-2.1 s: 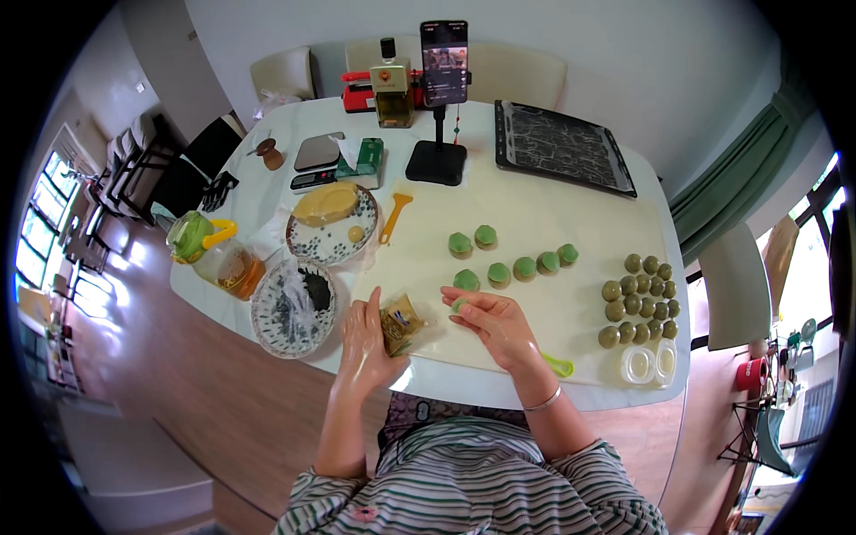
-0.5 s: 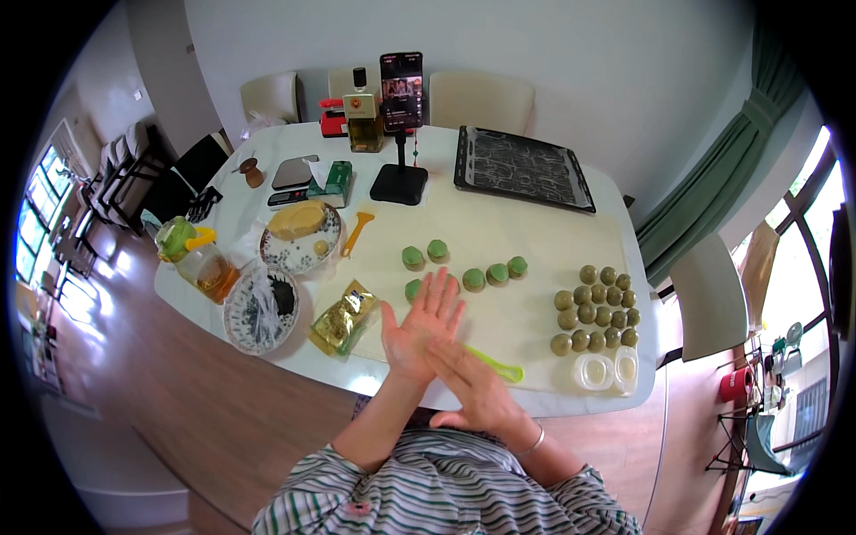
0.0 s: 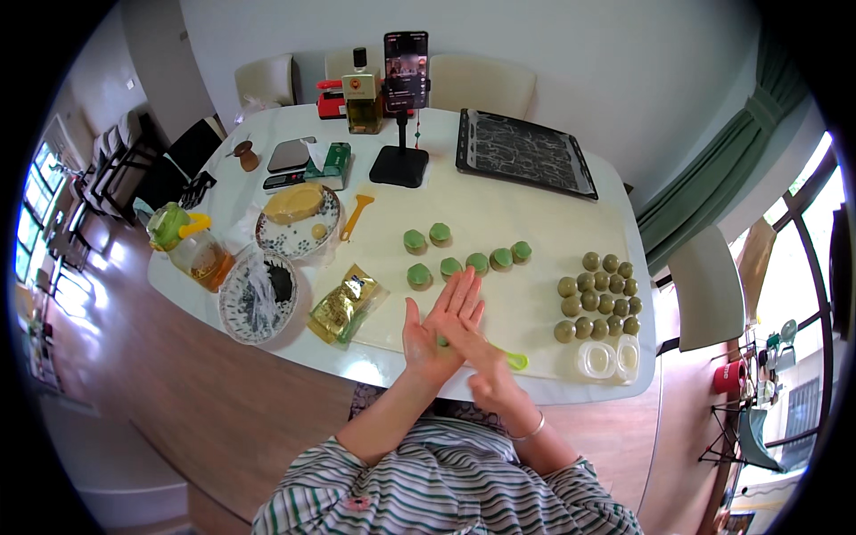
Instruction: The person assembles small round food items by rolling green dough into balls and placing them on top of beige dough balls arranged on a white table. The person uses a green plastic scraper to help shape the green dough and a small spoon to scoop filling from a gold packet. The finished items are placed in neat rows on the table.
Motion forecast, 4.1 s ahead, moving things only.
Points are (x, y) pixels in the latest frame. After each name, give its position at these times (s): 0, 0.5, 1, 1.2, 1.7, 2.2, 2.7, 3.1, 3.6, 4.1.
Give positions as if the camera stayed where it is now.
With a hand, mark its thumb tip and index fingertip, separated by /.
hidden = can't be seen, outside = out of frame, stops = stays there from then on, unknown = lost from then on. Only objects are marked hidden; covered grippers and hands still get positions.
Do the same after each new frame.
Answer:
green plastic scraper: (508, 357) (508, 357) (508, 357) (508, 357) (508, 357) (508, 357) (508, 357) (508, 357) (508, 357) (483, 346)
small green dough piece: (443, 341) hidden hidden hidden hidden hidden hidden hidden (461, 329) (443, 324)
left hand: (404, 291)/(459, 270) (422, 305)/(478, 285) (416, 309)/(470, 290) (418, 310)/(470, 292) (395, 301)/(451, 277) (402, 300)/(458, 278) (406, 304)/(461, 282) (414, 302)/(468, 290) (453, 331)/(455, 317) (446, 328)/(445, 320)
right hand: (472, 387)/(443, 329) (431, 414)/(436, 347) (450, 419)/(446, 360) (443, 425)/(438, 364) (441, 422)/(437, 360) (473, 382)/(454, 337) (444, 384)/(435, 353) (457, 372)/(451, 359) (472, 348)/(474, 329) (492, 363)/(500, 347)

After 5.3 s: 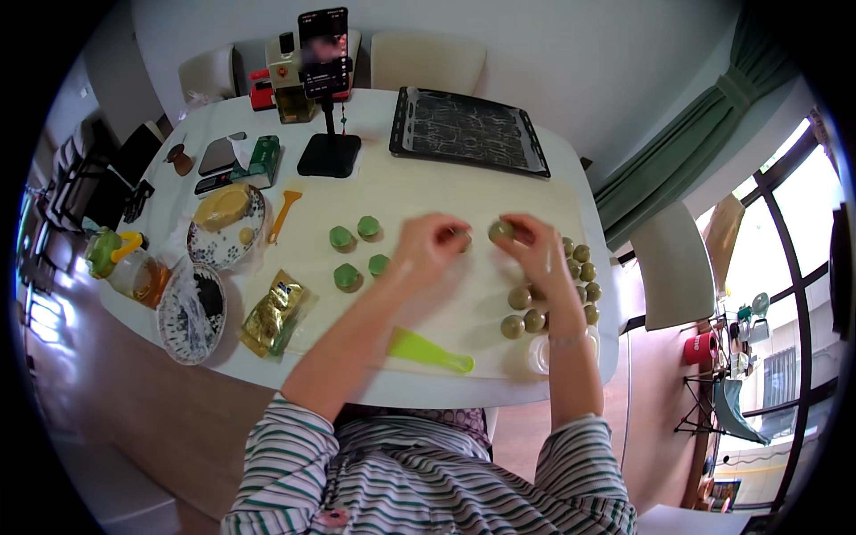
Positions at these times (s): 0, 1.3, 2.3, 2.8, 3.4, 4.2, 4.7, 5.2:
beige dough ball: (502, 233) (396, 221) stops
beige dough ball: (512, 326) (513, 324) (420, 213) stops
beige dough ball: (519, 298) (519, 298) (519, 298) (519, 298) (519, 298) (519, 298) (517, 301) (455, 194)
left hand: (463, 238)/(462, 229) (498, 338)/(503, 317) (392, 206)/(412, 203) (389, 193)/(402, 187) (365, 200)/(375, 191) (412, 235)/(418, 226) (498, 314)/(503, 301) (426, 200)/(441, 190)
right hand: (497, 240)/(499, 221) (517, 339)/(520, 319) (423, 226)/(421, 206) (422, 225)/(420, 203) (425, 230)/(420, 202) (487, 224)/(488, 207) (518, 307)/(525, 294) (456, 213)/(454, 190)

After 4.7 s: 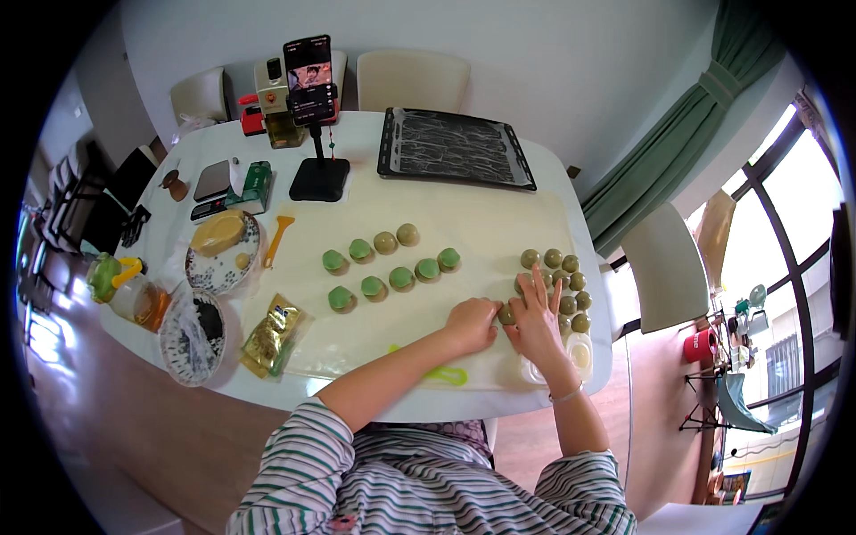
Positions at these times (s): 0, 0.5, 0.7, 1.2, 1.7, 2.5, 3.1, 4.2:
green plastic scraper: (436, 370) (436, 370) (436, 370) (436, 370) (420, 368) (390, 353) (395, 350) (384, 340)
beige dough ball: (507, 314) (441, 215) (432, 228) stops
left hand: (490, 328)/(494, 315) (414, 221)/(429, 210) (405, 222)/(414, 212) (407, 319)/(424, 306) (380, 349)/(375, 327) (361, 361)/(366, 332) (387, 375)/(390, 343) (347, 369)/(346, 326)
right hand: (509, 320)/(515, 307) (444, 232)/(441, 209) (434, 243)/(431, 222) (456, 261)/(461, 242) (447, 378)/(442, 358) (406, 370)/(400, 346) (405, 370)/(398, 347) (412, 364)/(406, 337)

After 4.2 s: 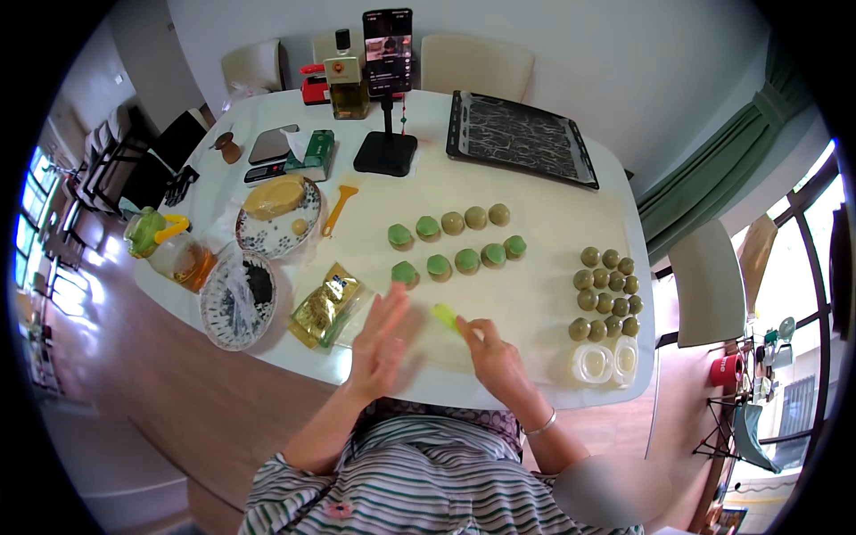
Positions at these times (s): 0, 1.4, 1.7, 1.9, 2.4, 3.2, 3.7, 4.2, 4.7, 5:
green plastic scraper: (451, 321) (487, 324) stops
small green dough piece: hidden (405, 348) (455, 365) (461, 365) (455, 367) (452, 379) (452, 385) (454, 398) (479, 290) (465, 218)
left hand: (404, 347)/(407, 303) (367, 283)/(421, 252) (441, 297)/(490, 281) (446, 299)/(489, 285) (443, 300)/(494, 294) (465, 315)/(506, 308) (461, 310)/(512, 309) (443, 297)/(515, 308) (453, 260)/(473, 260) (454, 213)/(458, 201)
right hand: (465, 348)/(463, 321) (492, 351)/(487, 335) (479, 347)/(471, 335) (465, 351)/(458, 337) (466, 365)/(456, 351) (460, 375)/(465, 364) (463, 387)/(466, 378) (464, 403)/(467, 399) (487, 288)/(486, 278) (468, 213)/(471, 208)

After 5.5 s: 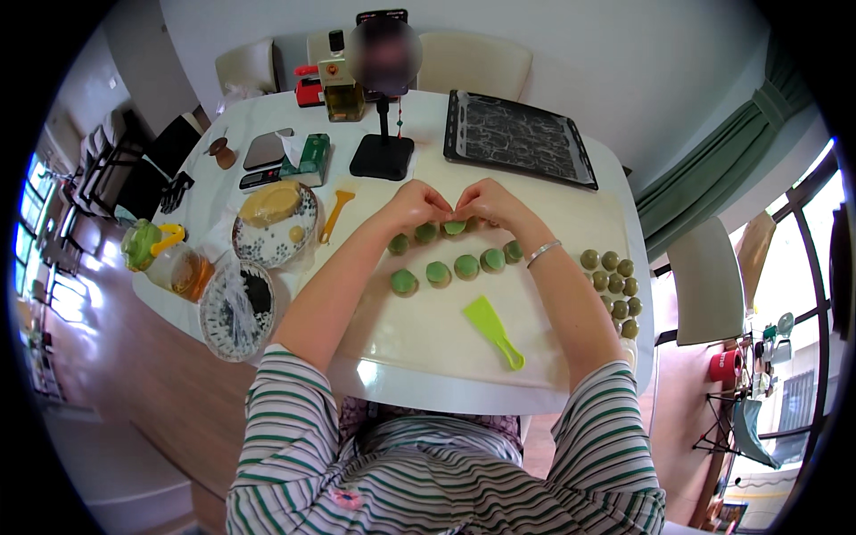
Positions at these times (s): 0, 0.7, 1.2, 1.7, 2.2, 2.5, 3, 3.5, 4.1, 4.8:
gold foil packet: (334, 323) (334, 323) (334, 323) (334, 323) (338, 305) (333, 331) (361, 370) (412, 382) (408, 383) (350, 305)
left hand: (446, 220)/(447, 215) (445, 219)/(444, 215) (434, 223)/(443, 223) (411, 208)/(419, 187) (353, 342)/(308, 292) (355, 343)/(310, 300) (397, 366)/(344, 336) (398, 372)/(401, 341) (396, 380)/(399, 335) (364, 332)/(335, 282)
right hand: (454, 219)/(461, 215) (457, 218)/(462, 215) (471, 237)/(456, 223) (505, 222)/(501, 209) (434, 356)/(428, 349) (416, 349)/(405, 337) (414, 389)/(397, 379) (421, 382)/(401, 368) (418, 385)/(405, 370) (449, 330)/(438, 321)

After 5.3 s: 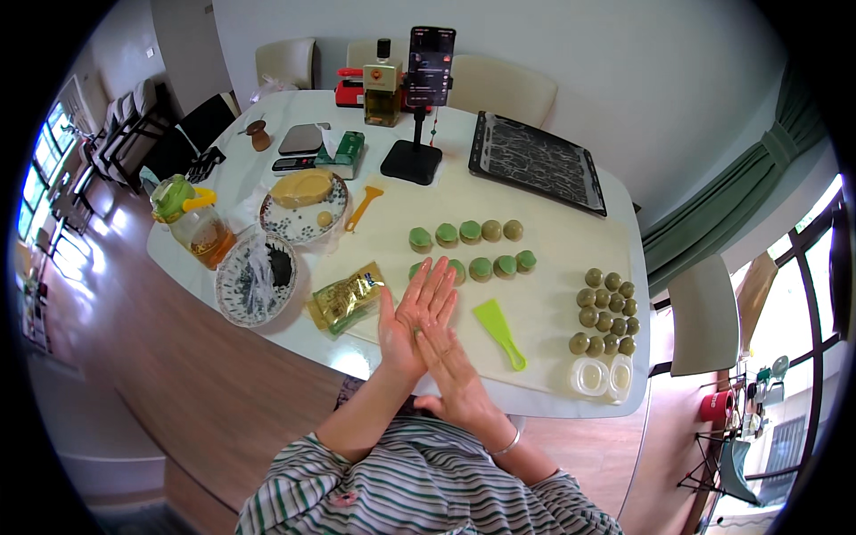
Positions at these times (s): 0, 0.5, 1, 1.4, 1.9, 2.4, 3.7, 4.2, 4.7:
left hand: (382, 284)/(432, 261) (390, 300)/(440, 275) (378, 293)/(427, 268) (401, 297)/(449, 275) (393, 303)/(445, 278) (399, 311)/(452, 291) (397, 314)/(446, 294) (402, 316)/(452, 298) (407, 311)/(460, 297)
right hand: (408, 399)/(419, 335) (416, 417)/(425, 336) (402, 423)/(411, 347) (507, 376)/(458, 323) (415, 432)/(425, 362) (424, 427)/(430, 360) (420, 437)/(425, 376) (428, 421)/(431, 372) (439, 384)/(432, 360)

